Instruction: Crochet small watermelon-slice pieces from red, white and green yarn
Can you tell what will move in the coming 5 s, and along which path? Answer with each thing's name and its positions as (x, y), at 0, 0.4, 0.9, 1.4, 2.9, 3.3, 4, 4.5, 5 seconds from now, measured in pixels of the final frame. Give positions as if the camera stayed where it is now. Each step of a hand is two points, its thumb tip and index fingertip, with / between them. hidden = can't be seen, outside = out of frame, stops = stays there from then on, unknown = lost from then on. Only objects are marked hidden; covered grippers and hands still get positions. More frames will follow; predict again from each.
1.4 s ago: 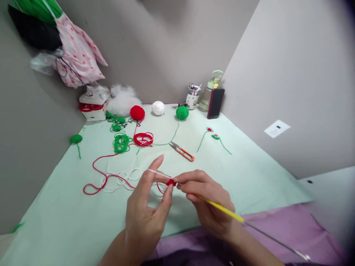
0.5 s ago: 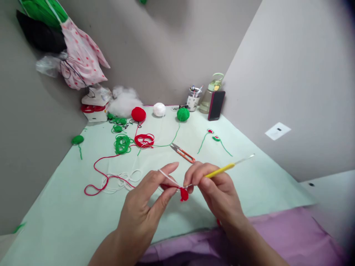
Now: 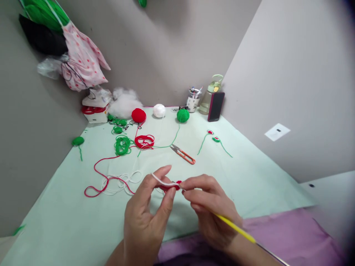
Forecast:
yellow-handled crochet hook: (236, 228) (231, 206) (226, 188) (213, 199) (229, 210) (230, 206) (212, 173) (227, 210) (226, 228)
small red and white crochet piece: (176, 185) (177, 192) (175, 191) (175, 188) (173, 188) (173, 189) (175, 190) (172, 189) (169, 188)
loose white yarn: (159, 180) (160, 172) (161, 170) (166, 174) (163, 173) (159, 170) stops
left hand: (170, 186)/(168, 169) (180, 188)/(171, 167) (174, 184)/(171, 164) (178, 184)/(172, 164) (175, 183)/(171, 165) (174, 184)/(168, 163) (176, 184)/(169, 162) (174, 184)/(167, 161) (174, 185)/(166, 161)

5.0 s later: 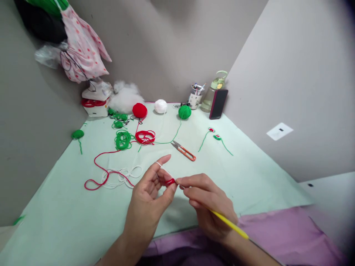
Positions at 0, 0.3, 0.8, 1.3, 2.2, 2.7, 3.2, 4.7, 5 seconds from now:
yellow-handled crochet hook: (229, 223) (213, 166) (210, 166) (222, 179) (232, 222) (229, 208) (204, 237) (223, 191) (216, 180)
small red and white crochet piece: (171, 183) (174, 184) (177, 185) (174, 186) (171, 184) (171, 183) (178, 188) (178, 181) (175, 180)
loose white yarn: (161, 166) (162, 164) (164, 166) (162, 165) (159, 167) (159, 167) (165, 167) (160, 171) (159, 173)
left hand: (176, 180)/(167, 156) (178, 179)/(172, 158) (179, 179)/(173, 158) (177, 181)/(171, 158) (173, 180)/(164, 155) (173, 180)/(165, 157) (182, 184)/(172, 158) (171, 178)/(168, 162) (173, 180)/(167, 164)
right hand: (195, 200)/(179, 196) (198, 170)/(190, 178) (196, 170)/(188, 178) (200, 179)/(189, 186) (196, 198)/(181, 198) (196, 196)/(181, 194) (177, 200)/(170, 195) (196, 185)/(185, 185) (195, 178)/(186, 180)

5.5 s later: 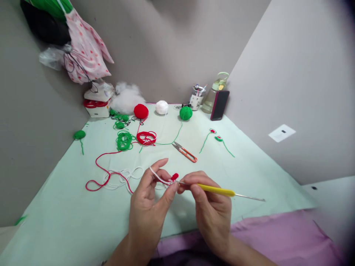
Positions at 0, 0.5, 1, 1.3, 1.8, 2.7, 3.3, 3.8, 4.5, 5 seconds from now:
yellow-handled crochet hook: (216, 190) (223, 209) (222, 207) (222, 211) (205, 239) (215, 187) (213, 183) (220, 176) (221, 193) (216, 175)
small red and white crochet piece: (175, 178) (179, 184) (176, 185) (175, 183) (178, 187) (179, 188) (178, 190) (175, 188) (181, 190) (184, 193)
loose white yarn: (157, 176) (161, 174) (159, 174) (159, 172) (162, 170) (166, 172) (167, 175) (169, 174) (171, 174) (174, 177)
left hand: (175, 180)/(165, 162) (179, 183)/(171, 165) (170, 180)/(168, 168) (170, 181)/(168, 168) (180, 184)/(173, 165) (177, 182)/(172, 160) (178, 184)/(174, 165) (177, 179)/(177, 166) (180, 180)/(179, 163) (187, 187)/(184, 169)
right hand: (191, 182)/(184, 183) (190, 194)/(179, 190) (191, 190)/(181, 187) (190, 191)/(180, 189) (183, 200)/(174, 196) (192, 183)/(182, 186) (191, 183)/(181, 185) (198, 179)/(189, 180) (194, 187)/(185, 186) (200, 178)/(193, 182)

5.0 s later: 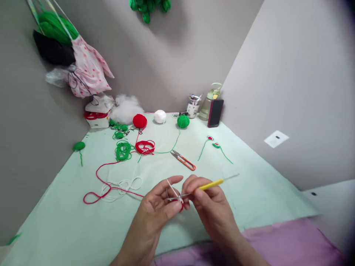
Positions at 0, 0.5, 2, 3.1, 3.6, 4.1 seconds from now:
yellow-handled crochet hook: (211, 185) (208, 183) (207, 177) (202, 254) (203, 257) (204, 260)
small red and white crochet piece: (181, 203) (182, 203) (175, 202) (175, 200) (175, 204) (175, 210)
loose white yarn: (171, 187) (167, 185) (163, 183) (162, 181) (163, 181) (166, 186)
left hand: (183, 198)/(181, 179) (177, 196)/(176, 179) (177, 193)/(174, 177) (178, 195)/(170, 172) (174, 191)/(171, 172) (179, 196)/(178, 177)
right hand: (195, 188)/(189, 192) (194, 189)/(186, 191) (197, 181)/(190, 191) (182, 210)/(170, 206) unknown

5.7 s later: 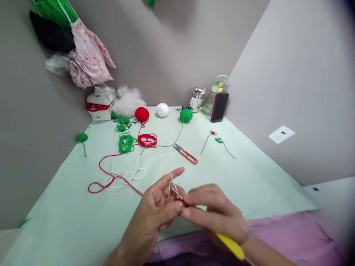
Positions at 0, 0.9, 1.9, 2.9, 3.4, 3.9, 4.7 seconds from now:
yellow-handled crochet hook: hidden (222, 187) (215, 194) (209, 173) (219, 192) (215, 184) (228, 185)
small red and white crochet piece: (180, 202) (179, 197) (181, 195) (185, 188) (182, 188) (178, 187) (176, 187)
loose white yarn: (172, 180) (166, 175) (169, 178) (168, 173) (163, 174) (159, 172) (159, 172)
left hand: (188, 198)/(181, 168) (179, 195)/(175, 168) (182, 189)/(177, 169) (174, 181)/(174, 167) (183, 188)/(171, 165) (178, 182)/(166, 162) (177, 182)/(166, 162)

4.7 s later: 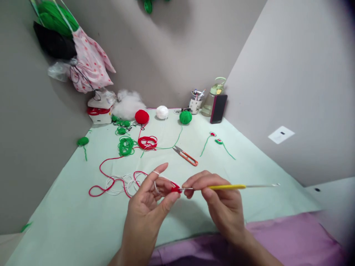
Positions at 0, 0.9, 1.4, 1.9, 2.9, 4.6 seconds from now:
yellow-handled crochet hook: (226, 187) (228, 202) (213, 181) (215, 183) (214, 177) (208, 246)
small red and white crochet piece: (176, 190) (173, 189) (174, 192) (171, 190) (174, 192) (180, 199)
loose white yarn: (158, 174) (154, 175) (153, 179) (154, 175) (157, 176) (166, 179)
left hand: (176, 185)/(165, 164) (172, 190)/(163, 168) (171, 191)/(162, 172) (166, 183)/(160, 168) (168, 184)/(164, 171) (181, 196)/(173, 170)
right hand: (203, 188)/(192, 192) (198, 197)/(187, 197) (198, 182)/(191, 187) (196, 182)/(188, 187) (199, 178)/(191, 184) (181, 207)/(173, 207)

